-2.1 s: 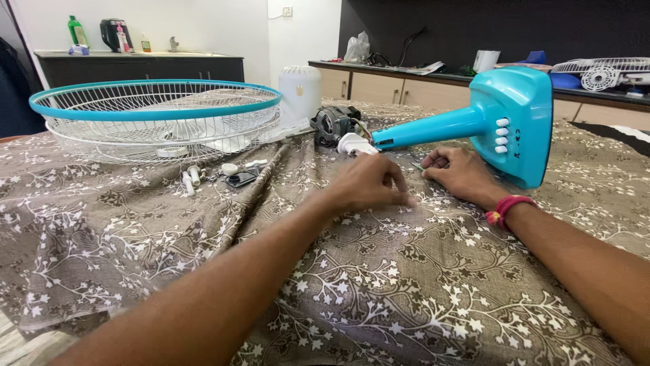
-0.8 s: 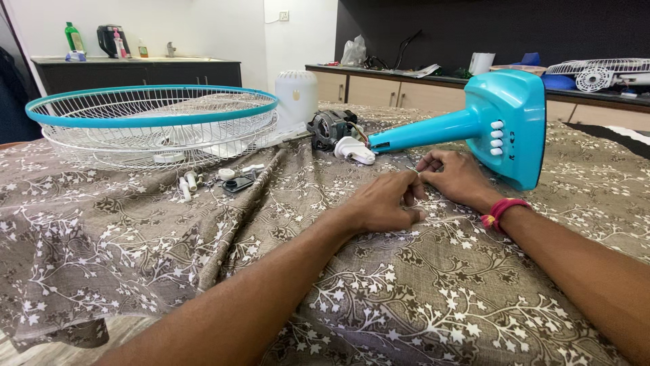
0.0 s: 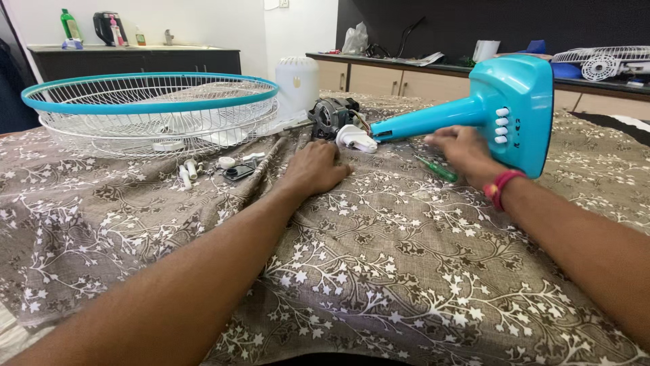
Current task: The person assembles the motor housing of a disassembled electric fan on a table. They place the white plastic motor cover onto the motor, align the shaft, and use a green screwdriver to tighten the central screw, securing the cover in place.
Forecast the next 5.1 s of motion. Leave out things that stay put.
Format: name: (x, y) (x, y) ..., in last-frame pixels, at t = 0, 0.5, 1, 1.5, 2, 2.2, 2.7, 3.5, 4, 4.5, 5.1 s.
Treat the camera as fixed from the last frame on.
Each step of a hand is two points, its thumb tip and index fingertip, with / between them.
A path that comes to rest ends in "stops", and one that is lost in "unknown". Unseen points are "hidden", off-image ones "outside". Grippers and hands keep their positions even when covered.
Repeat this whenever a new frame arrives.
turquoise fan base with stand: (489, 113) (487, 109) (504, 97) (502, 111) stops
metal fan motor with white neck joint: (333, 118) (333, 118) (333, 118) (333, 118) (333, 118) (333, 118) (339, 116) (346, 121) (348, 121) stops
round white perforated motor cover: (284, 125) (284, 125) (284, 125) (284, 125) (284, 125) (284, 125) (284, 125) (284, 125) (284, 125) (286, 121) (323, 96)
left hand: (352, 169)/(331, 167) (349, 168)/(332, 167) (346, 170)/(334, 163) (345, 172)/(336, 162) (344, 170)/(337, 163) (344, 170)/(337, 163) (347, 169)/(336, 163) (322, 141)/(320, 130) (326, 165)/(327, 162) (316, 146)/(294, 117) (313, 105)/(313, 99)
right hand: (427, 141)/(437, 139) (443, 102)/(431, 120) (456, 102)/(447, 106) (461, 104)/(443, 120) (456, 109)/(455, 140) (428, 115)/(435, 138) (349, 145)/(361, 127) (389, 148)/(377, 126) (383, 153)/(379, 121) (388, 148)/(377, 126) (389, 149)/(379, 127)

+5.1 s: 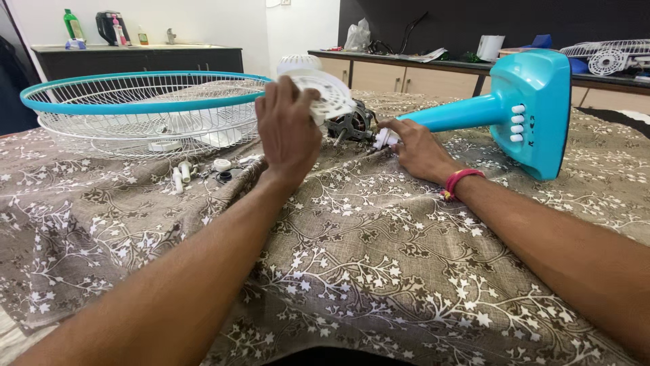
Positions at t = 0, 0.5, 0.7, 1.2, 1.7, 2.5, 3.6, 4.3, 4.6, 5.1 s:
round white perforated motor cover: (321, 95) (368, 113) (382, 127) (380, 160) (381, 157) (366, 142) (347, 134) (346, 122) (347, 124) (347, 116)
left hand: (312, 103)/(312, 97) (360, 120)/(357, 112) (374, 136)/(378, 119) (345, 121)/(334, 133) (331, 158)/(345, 138) (353, 149)/(350, 140) (327, 140)/(313, 132) (337, 134)/(327, 152) (344, 139)/(338, 154) (349, 127)/(350, 143)
right hand: (389, 148)/(380, 125) (396, 140)/(397, 102) (387, 135)/(390, 97) (404, 171)/(385, 151) (423, 155)/(391, 151) (391, 153)/(375, 143) (368, 147)/(374, 144) (364, 136)/(369, 139) (364, 139)/(371, 138) (367, 131)/(381, 129)

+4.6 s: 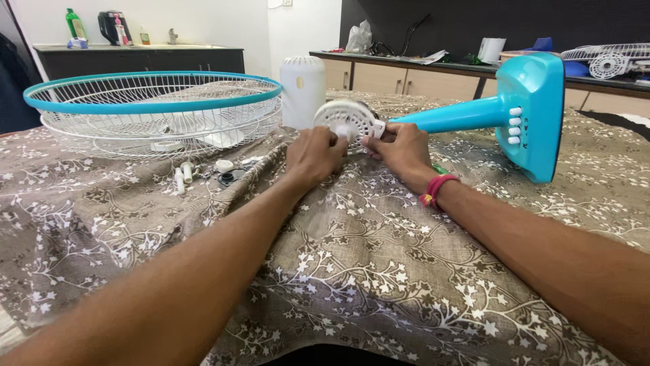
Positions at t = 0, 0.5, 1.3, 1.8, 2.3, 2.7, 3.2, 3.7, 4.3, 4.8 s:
round white perforated motor cover: (346, 125) (346, 118) (357, 118) (351, 122) (353, 123) (353, 122) (352, 124) (355, 123) (362, 126) (356, 133)
left hand: (343, 141)/(337, 156) (348, 129)/(348, 145) (365, 113)/(356, 137) (360, 111)/(348, 133) (365, 113)/(351, 134) (364, 115)/(352, 134) (367, 120)/(354, 139) (377, 129)/(365, 147) (349, 147)/(343, 133) (346, 158)/(326, 124)
right hand: (363, 141)/(370, 139) (366, 133)/(380, 131) (376, 127)/(397, 109) (366, 132)/(416, 108) (365, 145)/(405, 108) (371, 137)/(388, 112) (368, 139)/(395, 107) (372, 138)/(386, 112) (365, 139)/(382, 106) (413, 136)/(419, 114)

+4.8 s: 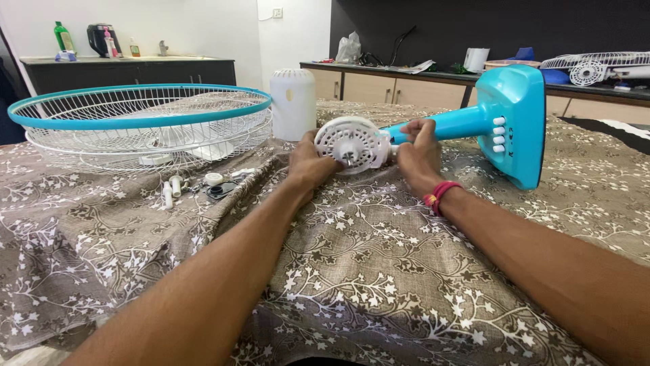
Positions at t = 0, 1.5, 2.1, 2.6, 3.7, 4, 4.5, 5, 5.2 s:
right hand: (406, 147)/(412, 125) (407, 158)/(392, 147) (403, 153)/(401, 142) (404, 150)/(408, 150) (413, 148)/(414, 143) (414, 138)/(415, 139) (412, 134)/(410, 142) (412, 143)/(412, 144) (414, 149)/(418, 144)

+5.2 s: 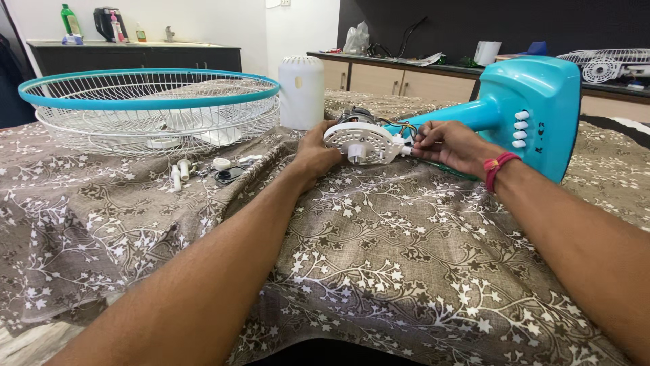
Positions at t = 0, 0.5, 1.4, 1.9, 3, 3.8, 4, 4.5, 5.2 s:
metal fan motor with white neck joint: (357, 116) (356, 116) (358, 117) (357, 116) hidden hidden hidden hidden (332, 140)
round white perforated motor cover: (361, 143) (359, 144) (361, 144) (360, 144) (366, 135) (363, 130) (362, 134) (361, 134) (327, 103)
left hand: (340, 161)/(334, 124) (340, 161)/(333, 125) (340, 161)/(334, 125) (342, 163)/(332, 124) (353, 142)/(335, 124) (345, 133)/(331, 135) (344, 136)/(329, 136) (346, 131)/(329, 132) (304, 102)/(303, 127)
right hand: (421, 140)/(426, 135) (412, 132)/(414, 136) (414, 150)/(419, 160) (415, 147)/(412, 146) (377, 158)/(386, 153) (380, 154)/(395, 123) (391, 161)/(402, 119) (389, 149)/(419, 133) (360, 147)/(377, 89)

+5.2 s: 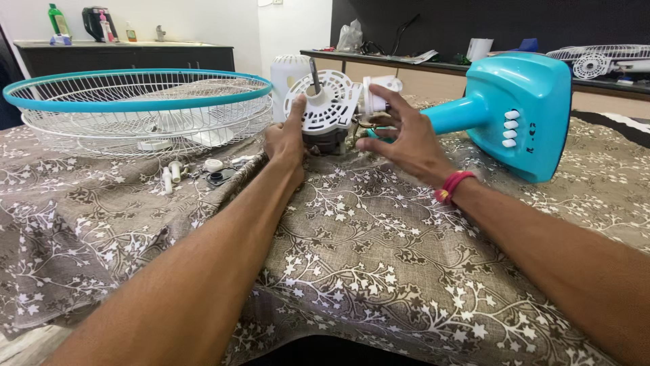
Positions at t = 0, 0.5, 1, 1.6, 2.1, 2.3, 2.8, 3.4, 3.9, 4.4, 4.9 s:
metal fan motor with white neck joint: (327, 139) (329, 143) (334, 144) (334, 144) (337, 144) (336, 144) (345, 147) (348, 151) (350, 153) (351, 154) hidden
round white perforated motor cover: (321, 102) (329, 104) (337, 104) (340, 107) (339, 105) (339, 106) (350, 109) (354, 113) (353, 118) (354, 118) (359, 133)
left hand: (298, 101)/(298, 126) (307, 104)/(306, 127) (311, 112)/(307, 124) (318, 114)/(316, 124) (316, 111)/(313, 123) (318, 112)/(313, 122) (330, 116)/(323, 120) (337, 121)/(329, 122) (335, 129)/(332, 127) (337, 127)/(333, 125) (344, 143)/(331, 127)
right hand: (355, 146)/(371, 87) (338, 144)/(376, 82) (348, 141)/(385, 82) (349, 143)/(387, 82) (357, 128)/(388, 83) (357, 125)/(388, 83) (365, 119)/(393, 93) (368, 121)/(395, 97) (365, 128)/(394, 97) (366, 129)/(394, 99) (372, 141)/(393, 105)

